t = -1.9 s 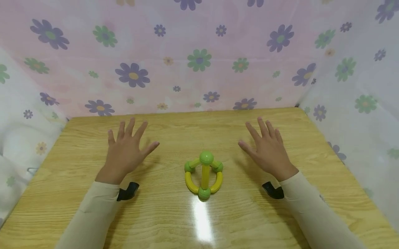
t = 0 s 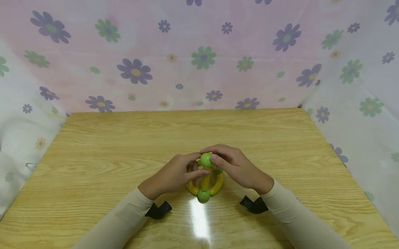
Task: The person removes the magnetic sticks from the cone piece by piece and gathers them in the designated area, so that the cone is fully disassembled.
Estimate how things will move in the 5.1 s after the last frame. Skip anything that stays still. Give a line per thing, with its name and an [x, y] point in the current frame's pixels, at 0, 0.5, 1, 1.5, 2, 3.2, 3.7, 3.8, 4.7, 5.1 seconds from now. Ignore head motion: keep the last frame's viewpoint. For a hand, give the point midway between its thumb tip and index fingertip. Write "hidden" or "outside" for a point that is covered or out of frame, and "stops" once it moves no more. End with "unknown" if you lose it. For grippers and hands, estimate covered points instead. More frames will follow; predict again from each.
green magnetic ball: [207, 160] [207, 160] [207, 160] [211, 154] [226, 143] [228, 148] stops
straight lime magnetic stick: [215, 164] [215, 164] [215, 164] [215, 164] [215, 164] [215, 164] [215, 160] [219, 160] [233, 166] [233, 166]
straight lime magnetic stick: hidden hidden hidden [200, 164] [201, 163] [199, 163] [197, 162] [195, 160] [175, 158] [173, 161]
left hand: [213, 171] [210, 174] [210, 175] [213, 171] [214, 167] [205, 163] [203, 166] [201, 165] [179, 163] [177, 166]
right hand: [209, 155] [206, 162] [206, 160] [211, 154] [226, 143] [226, 149] [217, 166] [220, 166] [235, 170] [235, 171]

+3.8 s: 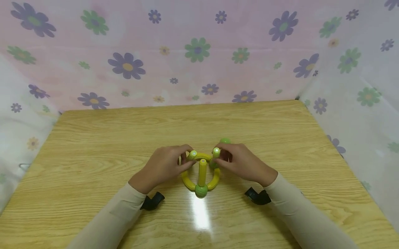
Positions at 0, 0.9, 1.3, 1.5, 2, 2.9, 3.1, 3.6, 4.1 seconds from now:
straight lime magnetic stick: [215, 156] [230, 161] [230, 161] [230, 162] [230, 162] [236, 166] stops
straight lime magnetic stick: [191, 156] [170, 155] [169, 158] [169, 159] [169, 160] [165, 160] stops
left hand: [197, 161] [176, 159] [173, 163] [173, 164] [175, 163] [198, 186] [199, 187] stops
right hand: [217, 161] [233, 165] [232, 166] [231, 167] [231, 167] [201, 170] [203, 170] stops

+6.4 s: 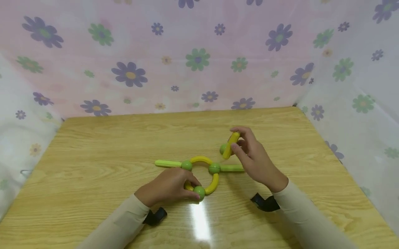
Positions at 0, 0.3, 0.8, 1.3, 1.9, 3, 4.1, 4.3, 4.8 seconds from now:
straight yellow magnetic stick: [231, 145] [247, 140] [247, 143] [245, 143] stops
straight lime magnetic stick: [233, 168] [233, 168] [233, 168] [233, 168] [233, 168] [235, 168] [233, 151] [245, 137] [252, 138]
left hand: [204, 196] [204, 196] [205, 197] [205, 197] [208, 189] [220, 170] stops
right hand: [235, 138] [247, 129] [246, 136] [243, 137] [244, 133] [233, 172] [233, 154] [245, 139] [254, 136]

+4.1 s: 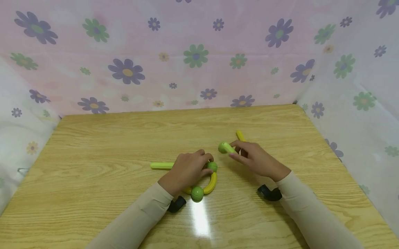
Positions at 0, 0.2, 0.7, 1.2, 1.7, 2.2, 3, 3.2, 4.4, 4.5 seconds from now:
green magnetic ball: [213, 167] [213, 167] [212, 167] [213, 167] [213, 167] [213, 167] [210, 167] [210, 167] [190, 195] [185, 197]
green magnetic ball: [197, 194] [197, 194] [197, 194] [197, 194] [197, 194] [197, 194] [197, 194] [197, 194] [161, 190] [158, 189]
straight lime magnetic stick: [231, 150] [243, 136] [251, 136] [249, 139] stops
straight lime magnetic stick: [163, 166] [163, 166] [163, 166] [163, 166] [163, 166] [163, 166] hidden hidden [177, 146] [180, 147]
curved yellow magnetic stick: [199, 158] [199, 158] [199, 158] [199, 158] [199, 158] [199, 158] [199, 158] [197, 160] [192, 174] [191, 176]
curved yellow magnetic stick: [212, 184] [212, 184] [212, 184] [212, 184] [212, 184] [212, 184] [212, 184] [212, 184] [173, 200] [168, 200]
curved yellow magnetic stick: [188, 192] [188, 192] [188, 192] [188, 192] [188, 192] [188, 192] [188, 192] [181, 184] hidden hidden
left hand: [217, 168] [217, 169] [217, 169] [217, 169] [217, 169] [217, 168] [192, 162] [188, 164] [188, 167] [188, 168]
right hand: [232, 153] [244, 137] [253, 134] [251, 135] [251, 136] [252, 135] [222, 148] [215, 156] [196, 195] [193, 198]

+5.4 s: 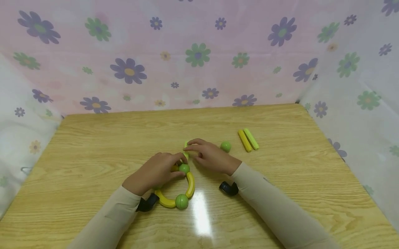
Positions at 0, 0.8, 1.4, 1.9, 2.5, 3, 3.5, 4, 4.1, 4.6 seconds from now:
straight lime magnetic stick: [186, 151] [192, 159] [195, 154] [211, 145] [252, 123] [259, 130] [258, 138] stops
right hand: [192, 154] [195, 161] [196, 158] [211, 148] [253, 122] [262, 126] [259, 134] [259, 134] [259, 131] [233, 139]

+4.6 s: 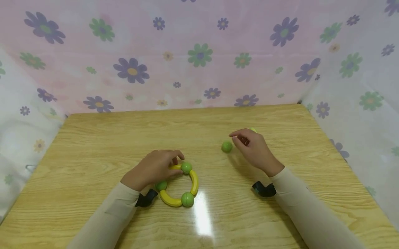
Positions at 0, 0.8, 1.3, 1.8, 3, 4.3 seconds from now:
green magnetic ball: [186, 167] [189, 168] [189, 168] [189, 167] [178, 153] [185, 135]
green magnetic ball: [188, 199] [190, 199] [199, 197] [203, 195] [201, 183] [191, 172]
green magnetic ball: [161, 185] [164, 186] [168, 190] [171, 192] [171, 180] [171, 153]
curved yellow magnetic stick: [195, 182] [198, 183] [201, 180] [202, 178] [209, 168] [206, 174]
curved yellow magnetic stick: [170, 201] [172, 201] [182, 203] [186, 203] [185, 190] [181, 172]
curved yellow magnetic stick: [175, 167] [177, 168] [176, 171] [177, 171] [168, 164] [174, 141]
left hand: [187, 169] [186, 171] [187, 172] [186, 172] [175, 162] [195, 175]
right hand: [235, 139] [201, 180] [204, 178] [205, 175] [212, 166] [207, 178]

